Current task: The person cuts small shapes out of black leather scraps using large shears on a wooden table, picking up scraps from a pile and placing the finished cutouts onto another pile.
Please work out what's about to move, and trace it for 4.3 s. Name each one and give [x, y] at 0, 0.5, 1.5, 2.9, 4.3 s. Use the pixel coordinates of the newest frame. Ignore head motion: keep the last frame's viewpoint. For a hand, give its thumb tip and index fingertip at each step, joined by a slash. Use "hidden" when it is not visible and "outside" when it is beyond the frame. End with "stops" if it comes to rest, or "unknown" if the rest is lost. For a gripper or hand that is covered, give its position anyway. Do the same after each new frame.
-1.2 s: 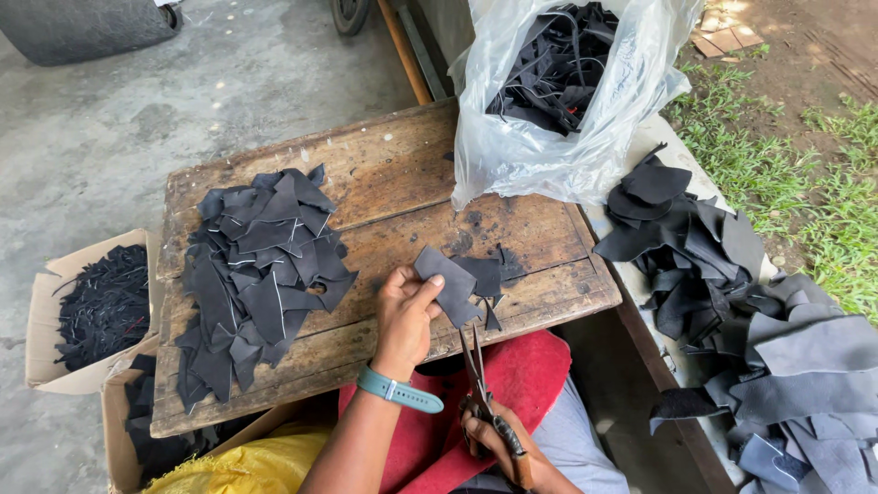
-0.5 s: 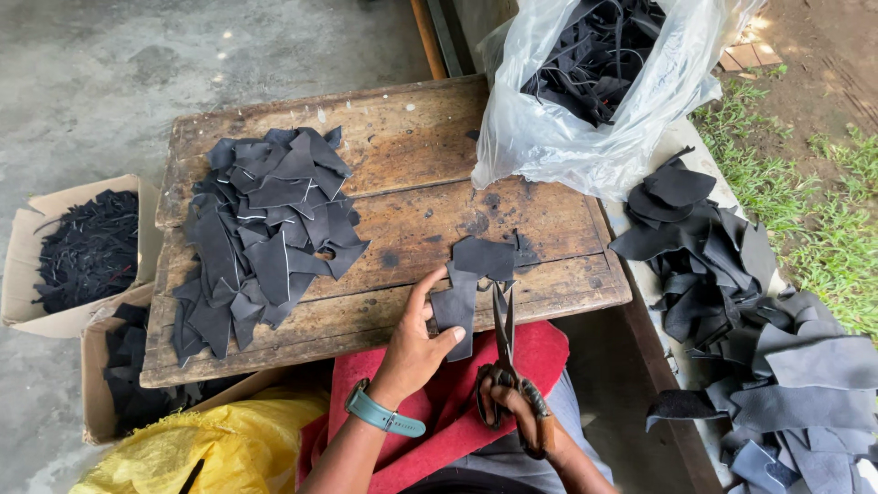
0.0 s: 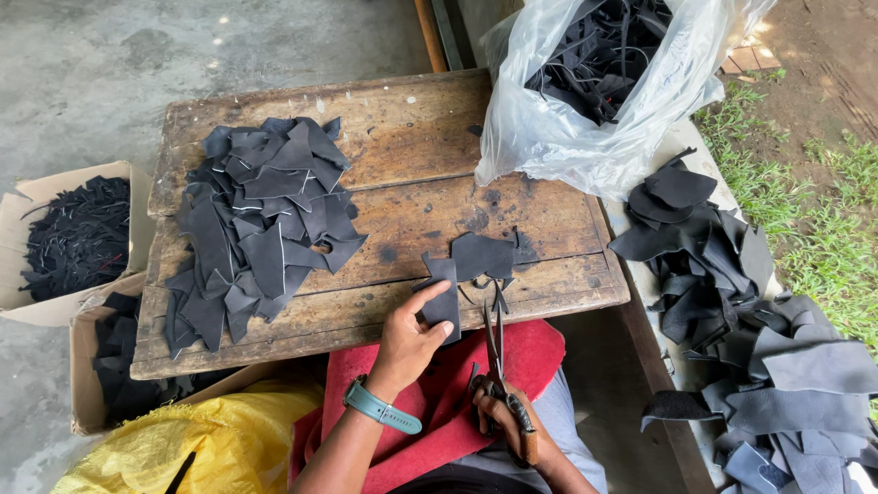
large metal shears: [499, 384] [500, 385] [481, 373] [497, 373] [499, 391]
black leather piece: [440, 296] [438, 295] [441, 257] [472, 338] [285, 182]
black leather scrap: [483, 255] [483, 255] [483, 255] [483, 255] [442, 267]
left hand: [449, 327]/[450, 285] [447, 324]/[419, 260] [454, 290]/[454, 255] [475, 342]/[472, 304] [434, 264]/[440, 239]
right hand: [486, 397]/[477, 404] [484, 397]/[479, 404] [465, 389]/[465, 387] [478, 378]/[479, 390] [487, 406]/[485, 410]

